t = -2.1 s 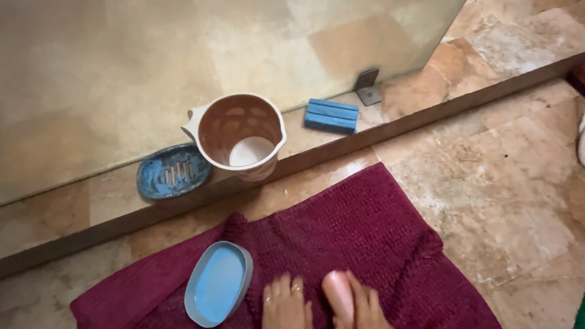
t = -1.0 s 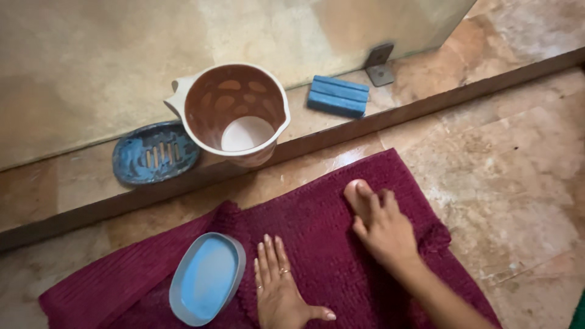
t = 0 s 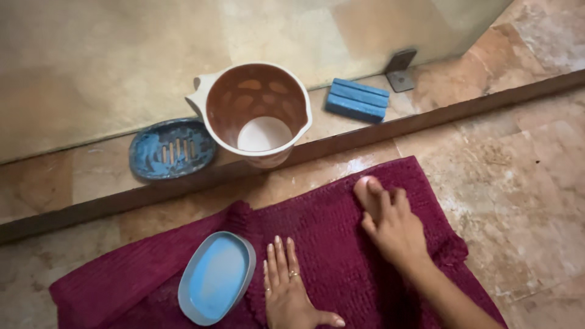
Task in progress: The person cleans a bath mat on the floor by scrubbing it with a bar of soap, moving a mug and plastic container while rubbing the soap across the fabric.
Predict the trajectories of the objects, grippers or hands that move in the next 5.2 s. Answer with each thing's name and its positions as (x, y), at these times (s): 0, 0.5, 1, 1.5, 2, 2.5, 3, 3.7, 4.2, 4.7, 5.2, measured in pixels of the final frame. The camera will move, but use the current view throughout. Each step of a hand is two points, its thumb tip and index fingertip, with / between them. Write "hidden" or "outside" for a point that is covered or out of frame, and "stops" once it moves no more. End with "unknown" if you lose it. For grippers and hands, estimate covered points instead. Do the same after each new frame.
pink soap bar: (370, 196) (345, 191) (318, 202) (301, 211) (365, 207) (334, 257) (333, 285) (335, 227) (329, 222) (323, 225) (323, 224)
maroon bath mat: (315, 253) (315, 253) (315, 253) (315, 253) (315, 253) (313, 258) (305, 272) (310, 264) stops
left hand: (342, 320)/(284, 238) (343, 317)/(286, 234) (344, 319)/(288, 238) (335, 301)/(291, 230) (344, 267)/(295, 217) (340, 289)/(288, 222) (285, 276)/(282, 255) (351, 287)/(307, 220) (359, 286)/(303, 214) (359, 288)/(298, 215) (356, 287)/(299, 217)
right hand: (366, 214)/(378, 180) (339, 212)/(348, 182) (323, 224)/(326, 192) (301, 230)/(306, 197) (358, 223)/(380, 191) (332, 281)/(342, 240) (332, 308)/(346, 276) (341, 250)/(340, 214) (336, 243)/(342, 213) (333, 244)/(338, 214) (332, 244)/(336, 212)

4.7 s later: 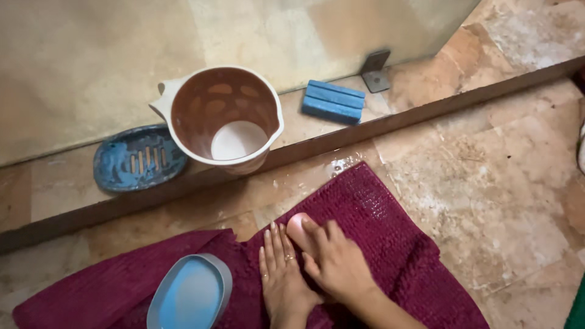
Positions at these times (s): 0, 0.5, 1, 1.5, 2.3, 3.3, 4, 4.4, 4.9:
pink soap bar: (303, 233) (302, 233) (304, 223) (326, 220) (374, 209) (330, 233) (376, 241) (329, 253) (376, 204)
maroon bath mat: (289, 275) (289, 275) (289, 275) (289, 275) (289, 275) (295, 260) (292, 251) stops
left hand: (339, 297)/(277, 224) (336, 295)/(278, 226) (337, 301)/(277, 227) (338, 303)/(279, 227) (337, 298)/(279, 223) (312, 279)/(286, 234) (349, 314)/(299, 258) (332, 294)/(278, 255) (333, 308)/(270, 242)
right hand: (312, 253)/(317, 221) (311, 253)/(315, 221) (315, 239)/(325, 209) (332, 239)/(338, 213) (374, 228)/(382, 198) (329, 251)/(342, 211) (367, 257)/(392, 217) (323, 274)/(340, 225) (371, 218)/(381, 180)

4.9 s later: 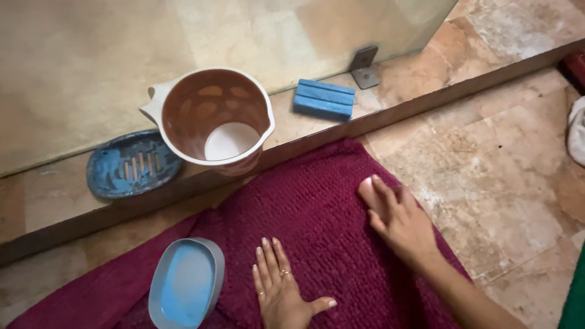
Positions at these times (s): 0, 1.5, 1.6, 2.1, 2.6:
pink soap bar: (374, 197) (365, 232) (386, 220) (384, 219) (384, 215)
right hand: (370, 212)/(377, 174) (372, 257)/(362, 223) (383, 242)/(381, 205) stops

